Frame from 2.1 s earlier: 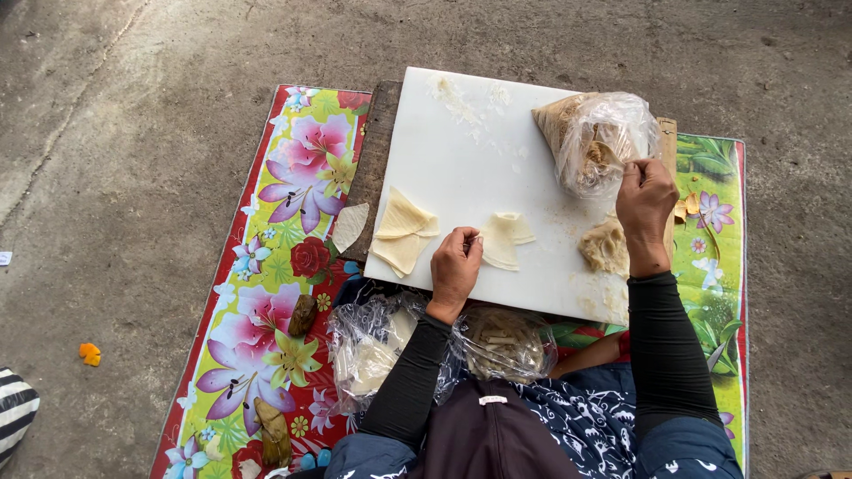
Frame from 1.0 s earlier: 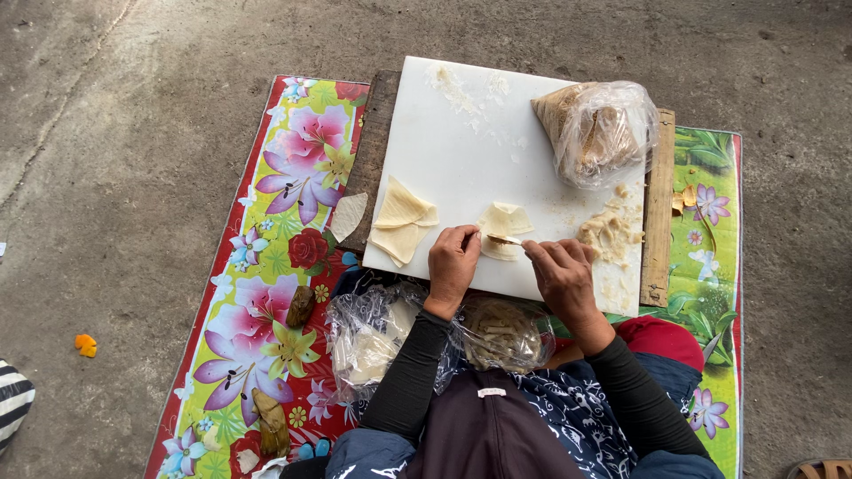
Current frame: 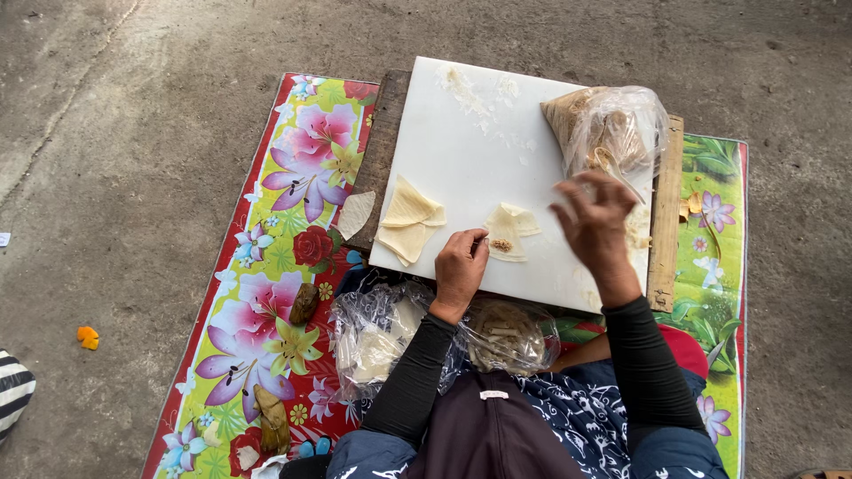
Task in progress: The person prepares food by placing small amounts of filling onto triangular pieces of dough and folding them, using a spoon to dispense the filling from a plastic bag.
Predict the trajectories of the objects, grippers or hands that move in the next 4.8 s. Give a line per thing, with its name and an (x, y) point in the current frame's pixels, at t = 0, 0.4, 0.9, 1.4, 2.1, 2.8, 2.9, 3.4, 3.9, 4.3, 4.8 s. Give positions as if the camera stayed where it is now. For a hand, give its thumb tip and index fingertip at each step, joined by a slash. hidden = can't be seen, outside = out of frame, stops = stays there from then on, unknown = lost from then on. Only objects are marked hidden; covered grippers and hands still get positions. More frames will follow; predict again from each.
triangular dough piece: (515, 218) (516, 214) (511, 206) (514, 200) stops
left hand: (486, 238)/(484, 230) (484, 239)/(485, 232) (484, 239)/(484, 234) (483, 237)/(484, 230) (497, 251)/(491, 234) (497, 249)/(494, 241) (495, 250)/(493, 243) (499, 252)/(497, 239) (497, 251)/(494, 241) (497, 252)/(497, 241) (496, 260)/(498, 243)
right hand: (548, 209)/(557, 190) (534, 193)/(536, 190) (519, 193)/(521, 185) (541, 227)/(548, 215) (523, 258)/(522, 248) (524, 257)/(523, 250) (521, 253)/(522, 246) (520, 249)/(523, 234) (511, 254)/(511, 240) (507, 258)/(505, 244) (507, 260)/(507, 246)

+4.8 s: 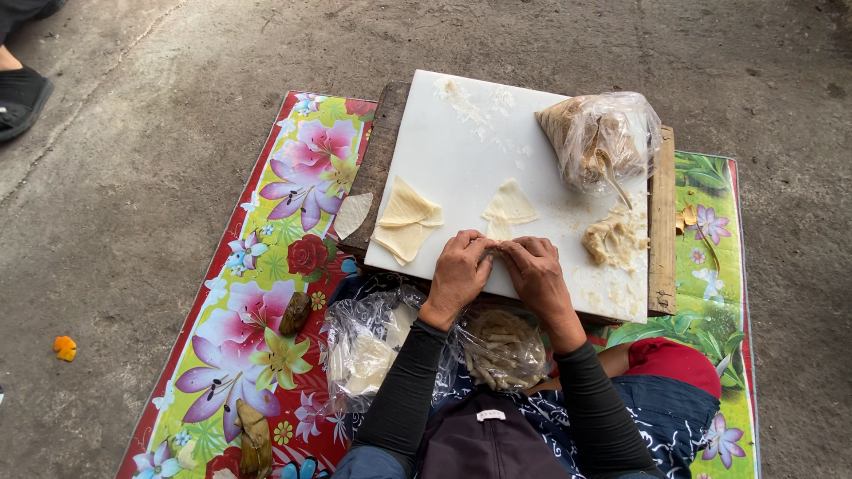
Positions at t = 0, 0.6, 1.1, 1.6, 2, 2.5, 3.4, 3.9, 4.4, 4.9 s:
left hand: (491, 258)/(493, 241) (496, 248)/(491, 241) (494, 237)/(489, 235) (496, 233)/(491, 228) (494, 239)/(489, 232) (498, 238)/(491, 230) (493, 228)/(486, 226) (494, 226)/(490, 220) (492, 237)/(486, 230) (487, 210)/(475, 206)
right hand: (502, 259)/(502, 244) (502, 259)/(504, 244) (505, 239)/(506, 231) (503, 246)/(504, 238) (501, 247)/(505, 237) (505, 240)/(505, 229) (503, 234)/(507, 221) (504, 228)/(506, 218) (507, 254)/(506, 233) (498, 239)/(503, 213)

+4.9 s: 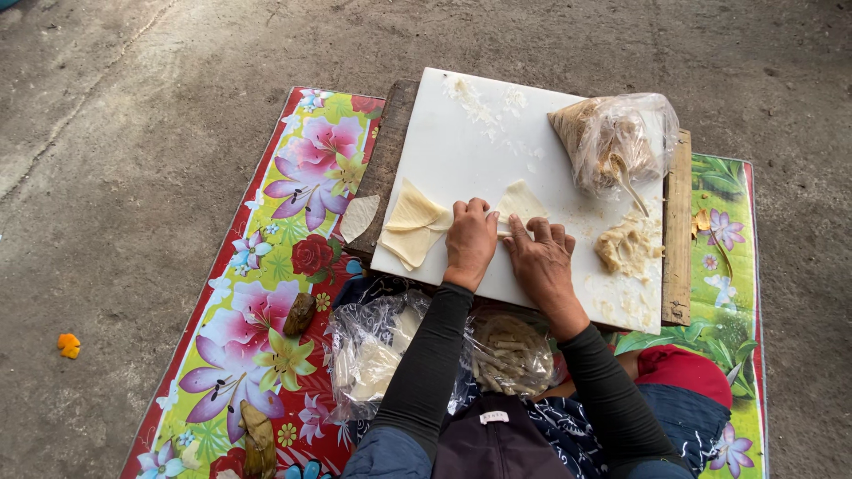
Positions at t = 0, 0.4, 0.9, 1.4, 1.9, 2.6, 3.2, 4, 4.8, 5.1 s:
small spoon: (632, 190) (632, 190) (632, 190) (625, 184) (632, 170) (627, 138) (631, 157) (621, 183) (532, 250) (585, 211)
triangular dough piece: (520, 202) (520, 202) (529, 207) (524, 206) (527, 208) (527, 248) stops
left hand: (496, 213)/(483, 208) (506, 217)/(490, 211) (506, 212)/(495, 210) (509, 213)/(495, 208) (507, 212)/(497, 210) (506, 244)/(502, 244) (502, 241)/(497, 242) stops
right hand: (507, 242)/(513, 216) (521, 296)/(523, 289) (521, 354)/(517, 336) (630, 196)/(644, 192) (639, 187)/(642, 196) (628, 159)/(625, 166) (655, 168)/(654, 171) (644, 198)/(642, 197) (563, 258)/(561, 253) (611, 228)/(609, 224)

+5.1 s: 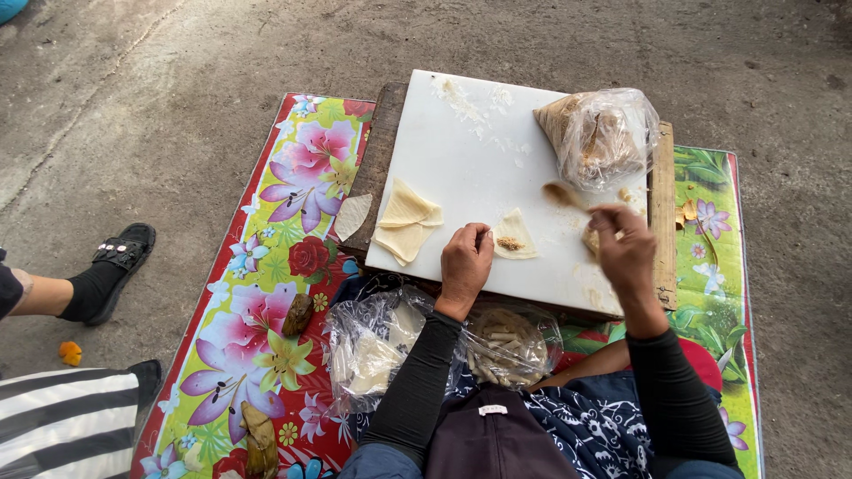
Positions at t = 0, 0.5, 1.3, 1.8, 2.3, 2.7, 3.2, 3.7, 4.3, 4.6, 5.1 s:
small spoon: (570, 200) (608, 144) (596, 132) (596, 132) (596, 132) (596, 132) (596, 132) hidden hidden hidden hidden
left hand: (489, 233)/(486, 229) (487, 233)/(487, 228) (499, 239)/(498, 231) (502, 243)/(501, 233) (500, 245)/(502, 234) (503, 247)/(502, 238) (502, 241)/(500, 235) (499, 235)/(491, 230) (503, 240)/(496, 237) (503, 242)/(499, 235) (501, 230)/(495, 226)
right hand: (597, 217)/(595, 212) (614, 165)/(619, 156) (541, 251)/(543, 238) (545, 253)/(534, 240) (515, 247)/(516, 235) (515, 262)/(510, 246) (518, 251)/(512, 236) (514, 240)/(512, 232) (514, 245)/(514, 241) (512, 242)/(512, 229) (516, 234)/(513, 224)

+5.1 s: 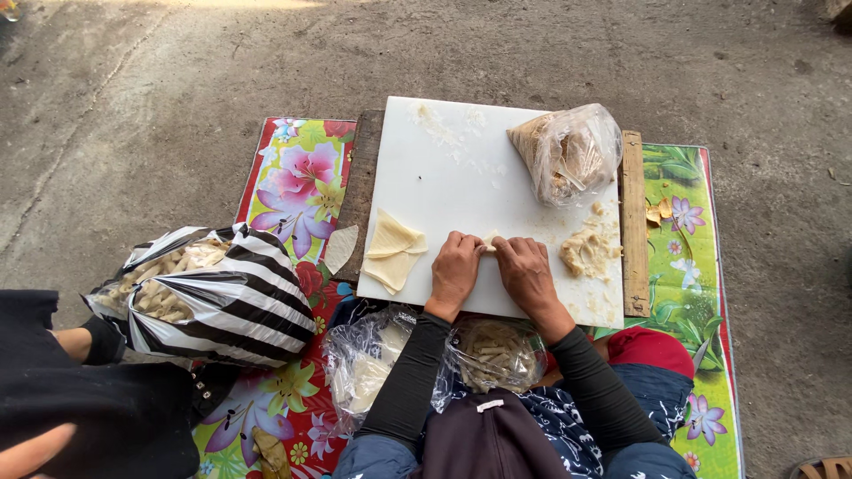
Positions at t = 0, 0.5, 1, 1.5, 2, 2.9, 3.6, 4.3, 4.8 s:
triangular dough piece: (489, 245) (488, 243) (486, 231) (489, 226) stops
clear bag of rolled snacks: (495, 354) (495, 354) (495, 354) (503, 359) (523, 380) (60, 408) stops
clear bag of dough wrappers: (365, 367) (365, 367) (365, 367) (365, 367) (365, 367) (365, 367) (365, 367) (365, 367) (307, 411)
left hand: (485, 248)/(479, 245) (483, 243)/(478, 240) (493, 304)/(484, 287) (472, 380)/(472, 364) (503, 395)/(479, 407) (354, 330)/(356, 320) (122, 327)/(100, 317) (383, 255)/(378, 243) (345, 401)/(318, 383)
right hand: (500, 253)/(496, 243) (502, 262)/(495, 243) (490, 242)/(497, 214) (492, 234)/(494, 212) (495, 225)/(498, 218) stops

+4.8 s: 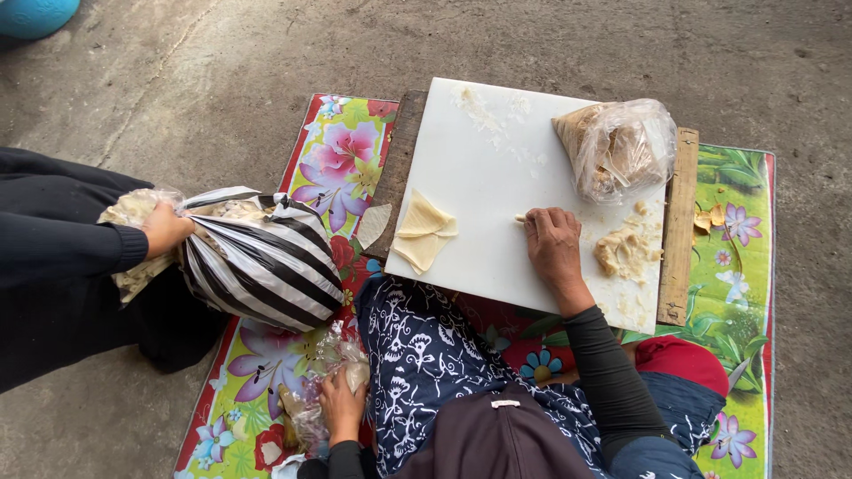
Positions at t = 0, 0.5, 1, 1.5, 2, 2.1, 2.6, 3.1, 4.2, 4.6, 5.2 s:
triangular dough piece: (520, 218) (523, 220) (523, 216) (536, 211) (530, 319) (525, 332) (560, 324) (545, 323) stops
clear bag of dough wrappers: (329, 386) (336, 386) (425, 333) (504, 335) (509, 345) (502, 347) (493, 362) (417, 318) (391, 234) (384, 184) (357, 207)
left hand: (365, 380)/(341, 360) (328, 399)/(311, 399) (486, 370)/(472, 359) (533, 378)/(536, 358) (502, 353)/(499, 340) (500, 330)/(498, 324) (456, 354)/(441, 348) (398, 264)/(370, 263) (383, 164)/(367, 151) (385, 131)/(339, 81) (372, 116)/(328, 112)
right hand: (527, 223)/(529, 216) (529, 224)/(532, 217) (530, 222)/(533, 214) (539, 215)/(543, 210) (537, 325)/(540, 316) (530, 338)/(531, 329) (563, 332)/(564, 324) (549, 332)/(551, 324) stops

